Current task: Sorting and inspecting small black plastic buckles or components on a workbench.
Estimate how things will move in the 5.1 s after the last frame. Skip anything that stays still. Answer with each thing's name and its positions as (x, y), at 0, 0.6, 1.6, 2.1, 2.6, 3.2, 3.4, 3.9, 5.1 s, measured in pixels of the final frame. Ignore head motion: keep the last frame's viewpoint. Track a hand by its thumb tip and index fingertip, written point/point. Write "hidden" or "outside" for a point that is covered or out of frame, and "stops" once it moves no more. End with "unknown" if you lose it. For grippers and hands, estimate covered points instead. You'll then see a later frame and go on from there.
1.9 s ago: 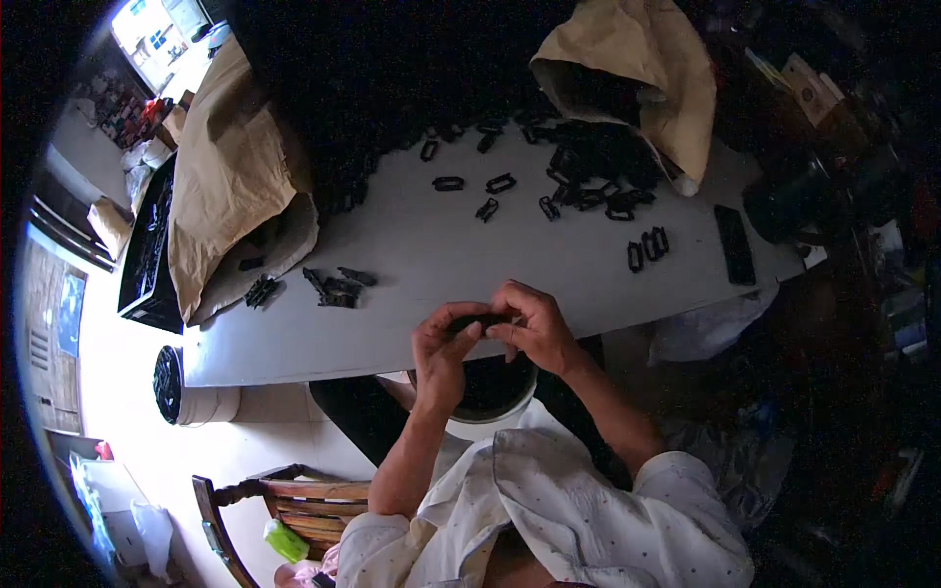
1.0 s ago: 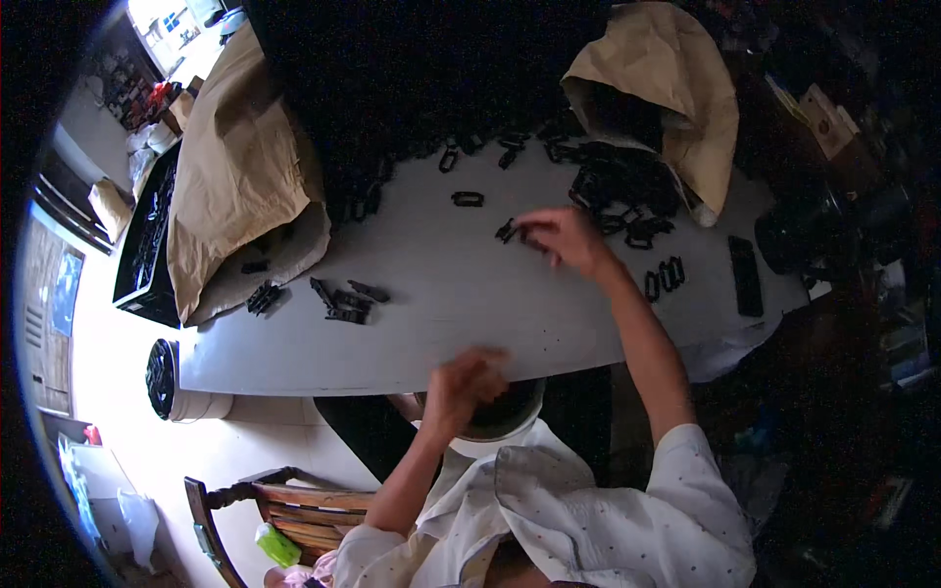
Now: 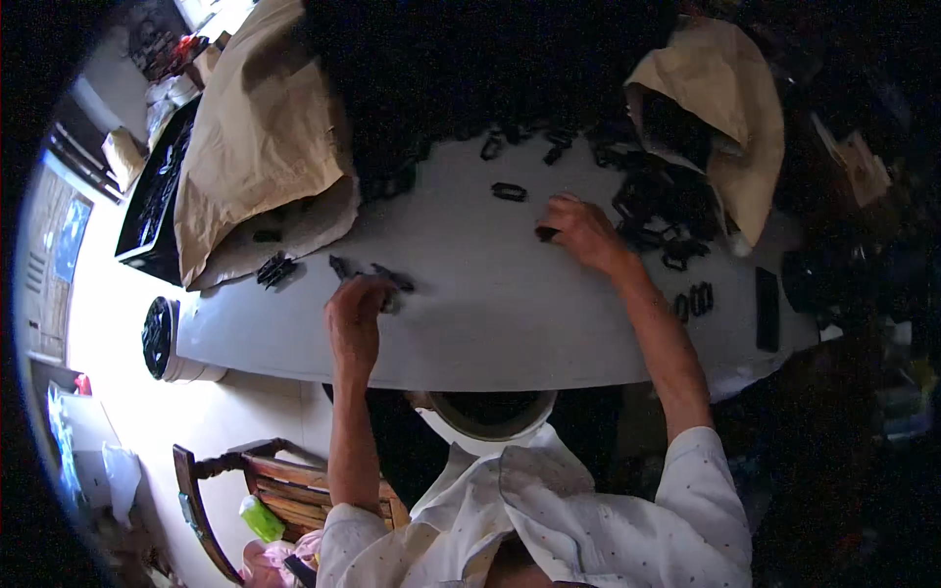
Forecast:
black plastic oval frame: (547, 232) (543, 285) (516, 342) (521, 360) (521, 406) hidden hidden hidden hidden
black slotted buckle insert: (544, 234) (542, 280) (508, 328) (510, 346) (507, 397) hidden hidden hidden hidden
long black plastic clip: (393, 278) (424, 246) (499, 327) (496, 346) (505, 397) hidden hidden hidden hidden
black slotted buckle insert: (610, 244) (610, 244) (610, 244) (610, 244) (610, 244) (602, 235) (595, 247) (564, 296) (557, 289)
black plastic oval frame: (681, 309) (681, 309) (681, 309) (681, 309) (681, 309) (654, 299) (644, 313) (653, 323) (560, 288)
left hand: (377, 294)/(383, 285) (412, 262)/(418, 250) (493, 312)/(502, 308) (500, 344)/(500, 332) (514, 404)/(519, 392) (595, 258)/(607, 245) (589, 261)/(597, 249) (542, 303)/(562, 271) (356, 317)/(359, 296)
right hand: (557, 238)/(549, 226) (544, 297)/(540, 283) (522, 340)/(521, 319) (513, 355)/(522, 334) (585, 345)/(594, 334) (648, 307)/(654, 287) (633, 314)/(642, 296) (660, 327)/(661, 304) (565, 297)/(566, 282)

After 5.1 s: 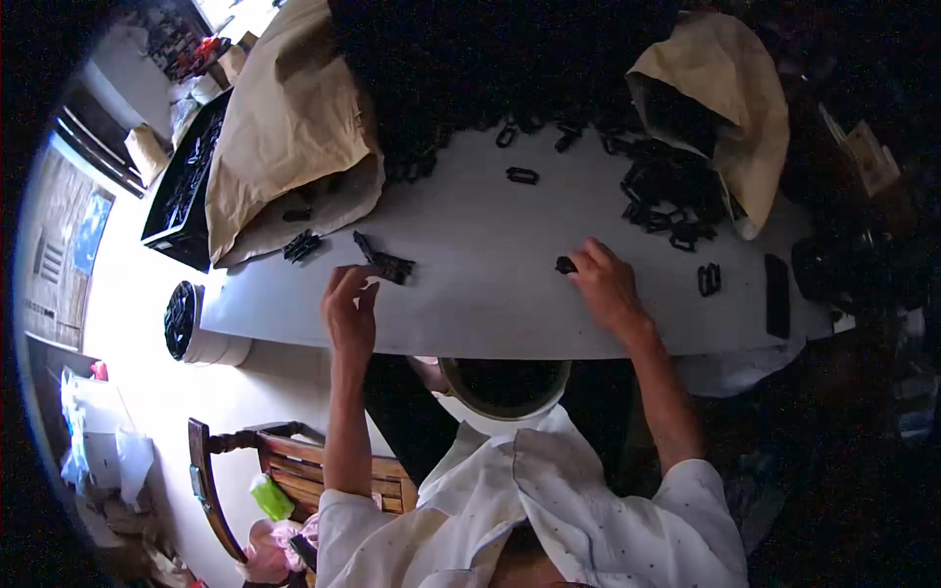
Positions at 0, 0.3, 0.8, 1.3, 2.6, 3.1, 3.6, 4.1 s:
black slotted buckle insert: (565, 265) (566, 264) (543, 289) (543, 279) (549, 295) (537, 311) (544, 349) hidden
black plastic oval frame: (568, 265) (569, 264) (556, 276) (545, 279) (552, 295) (538, 311) (544, 349) hidden
long black plastic clip: (390, 275) (390, 275) (390, 275) (398, 278) (531, 295) (526, 310) (525, 347) hidden
long black plastic clip: (396, 265) (396, 265) (396, 265) (402, 267) (446, 262) stops
left hand: (374, 289)/(378, 269) (414, 292)/(422, 279) (493, 290)/(498, 273) (399, 276)/(406, 263) (519, 278)/(532, 279) (533, 312)/(536, 294) (526, 352)/(531, 341) (521, 397)/(532, 382)
right hand: (574, 276)/(574, 260) (573, 277)/(574, 255) (560, 287)/(565, 266) (551, 291)/(558, 281) (554, 305)/(554, 283) (543, 325)/(544, 302) (529, 361)/(539, 344) (665, 271)/(664, 261)

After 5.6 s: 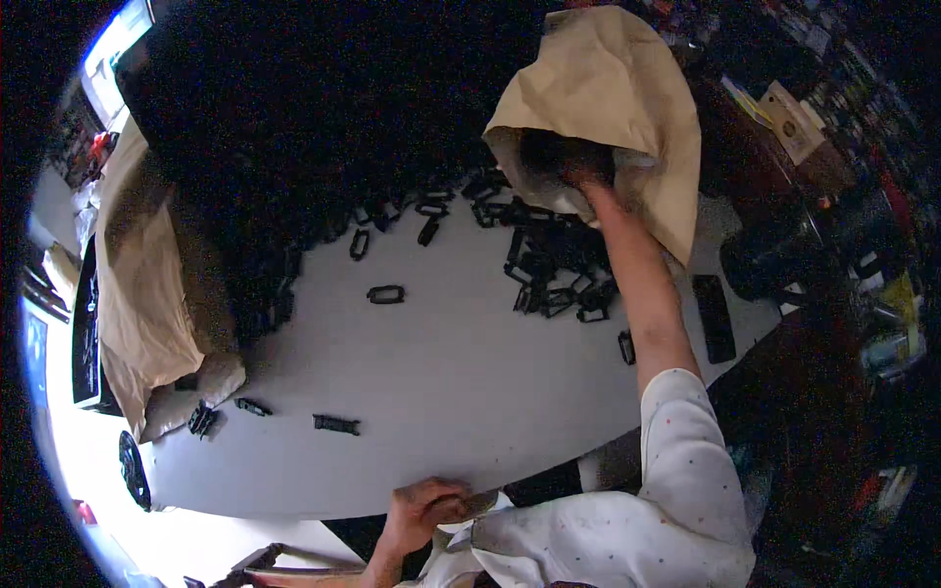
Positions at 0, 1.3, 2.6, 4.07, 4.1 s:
left hand: (459, 499)/(468, 488) (468, 478)/(476, 468) (415, 408)/(429, 386) (471, 449)/(464, 443) (469, 448)/(462, 441)
right hand: (571, 153)/(583, 134) (549, 274)/(537, 257) (650, 339)/(653, 330) (486, 460)/(485, 432) (484, 457)/(481, 430)

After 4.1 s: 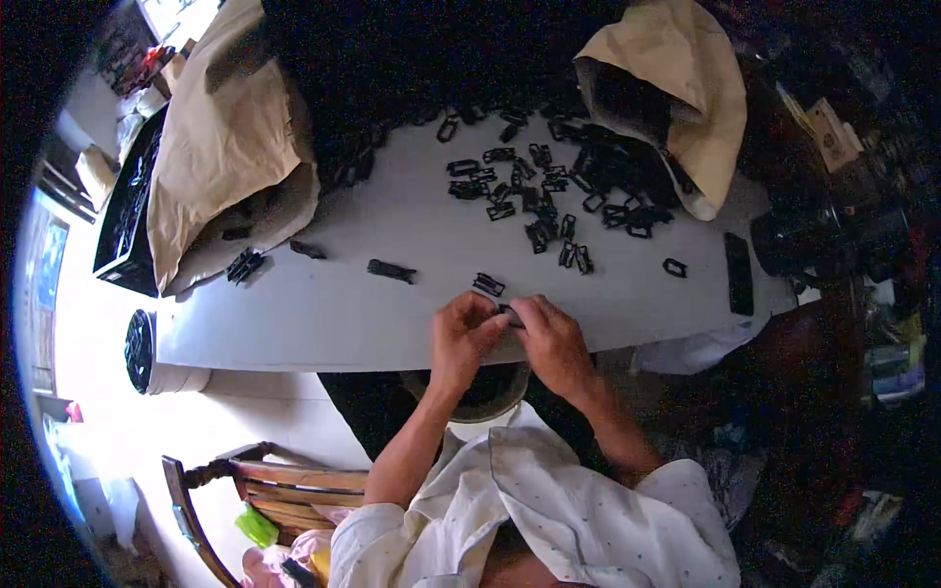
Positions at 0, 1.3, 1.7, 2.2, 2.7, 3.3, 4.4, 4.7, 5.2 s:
black plastic oval frame: (509, 315) (479, 294) (457, 318) (469, 356) hidden hidden hidden hidden hidden
black plastic oval frame: (675, 268) (675, 268) (675, 268) (675, 268) (675, 268) (669, 265) (609, 273) (594, 266) (538, 310)
long black plastic clip: (391, 270) (435, 305) (447, 319) (456, 355) hidden hidden hidden hidden hidden
long black plastic clip: (309, 250) (309, 250) (309, 250) (309, 250) (309, 250) (309, 250) (428, 297) (468, 314) (505, 314)
black slotted buckle insert: (488, 284) (467, 295) (446, 320) (468, 356) hidden hidden hidden hidden hidden
black slotted buckle insert: (584, 260) (584, 260) (584, 260) (584, 260) (584, 260) (584, 260) (595, 271) (593, 265) (537, 311)
left hand: (500, 319)/(493, 314) (423, 310)/(431, 297) (439, 310)/(449, 299) (458, 363)/(461, 344) (472, 396)/(477, 385) (454, 416)/(464, 404) (410, 297)/(416, 296) (444, 314)/(452, 310) (482, 314)/(496, 309)
right hand: (512, 330)/(515, 300) (483, 309)/(487, 285) (476, 328)/(465, 307) (469, 370)/(476, 344) (601, 274)/(600, 267) (660, 273)/(668, 254) (604, 282)/(607, 258) (592, 280)/(595, 255) (542, 320)/(544, 295)

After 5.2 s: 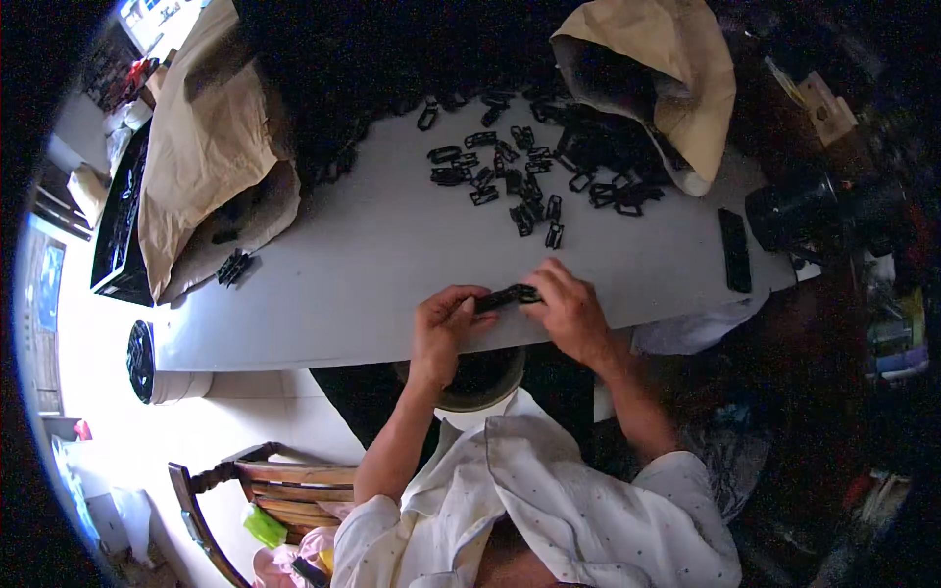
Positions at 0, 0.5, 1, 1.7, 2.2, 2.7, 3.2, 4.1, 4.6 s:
black plastic oval frame: (526, 294) (493, 309) (501, 329) hidden hidden hidden hidden hidden hidden
long black plastic clip: (494, 300) (488, 309) (487, 328) hidden hidden hidden hidden hidden hidden
black slotted buckle insert: (523, 294) (492, 309) (499, 329) hidden hidden hidden hidden hidden hidden
black plastic oval frame: (581, 181) (581, 181) (581, 181) (583, 188) (598, 212) (614, 243) (549, 265) (499, 233) (495, 224)
black slotted buckle insert: (484, 194) (484, 194) (484, 194) (484, 194) (484, 194) (489, 196) (483, 233) (491, 231) (485, 224)
left hand: (471, 301)/(485, 295) (485, 310)/(492, 298) (484, 330)/(487, 306) (469, 377)/(469, 359) (499, 392)/(510, 377) (491, 215)/(495, 200) (471, 241)/(463, 234) (443, 272)/(446, 244) (369, 286)/(374, 270)
right hand: (533, 305)/(534, 279) (513, 315)/(506, 297) (484, 349)/(496, 317) (593, 190)/(586, 181) (601, 209)/(587, 196) (611, 231)/(599, 223) (546, 272)/(536, 248) (497, 242)/(512, 225) (493, 235)/(509, 218)

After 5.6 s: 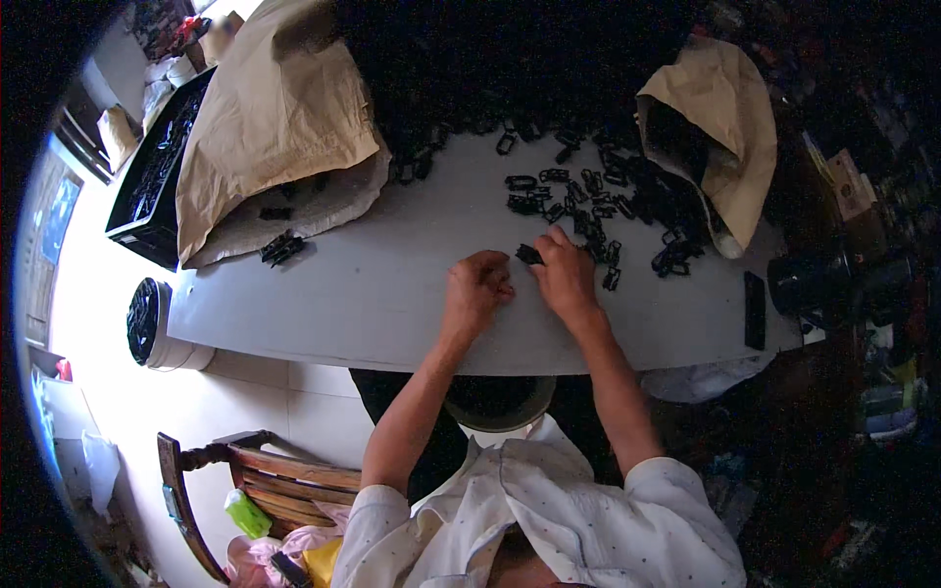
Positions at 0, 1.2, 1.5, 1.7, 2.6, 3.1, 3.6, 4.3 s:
black plastic oval frame: (531, 254) (530, 253) (531, 253) (526, 257) (530, 265) (526, 269) (513, 273) (527, 278)
black slotted buckle insert: (526, 254) (525, 253) (525, 254) (522, 257) (522, 265) (523, 269) (512, 274) (527, 277)
small bunch of black plastic clips: (282, 248) (282, 248) (282, 248) (282, 248) (282, 248) (282, 248) (282, 248) (386, 265)
left hand: (511, 284)/(506, 260) (502, 281)/(507, 255) (503, 284)/(506, 255) (502, 285)/(507, 256) (505, 276)/(510, 259) (510, 276)/(509, 257) (446, 276)/(450, 255) (382, 283)/(390, 266)
right hand: (535, 265)/(542, 251) (535, 264)/(540, 251) (533, 265)/(540, 247) (535, 267)/(539, 251) (532, 275)/(531, 255) (537, 280)/(533, 257) (525, 287)/(525, 263) (534, 286)/(541, 272)

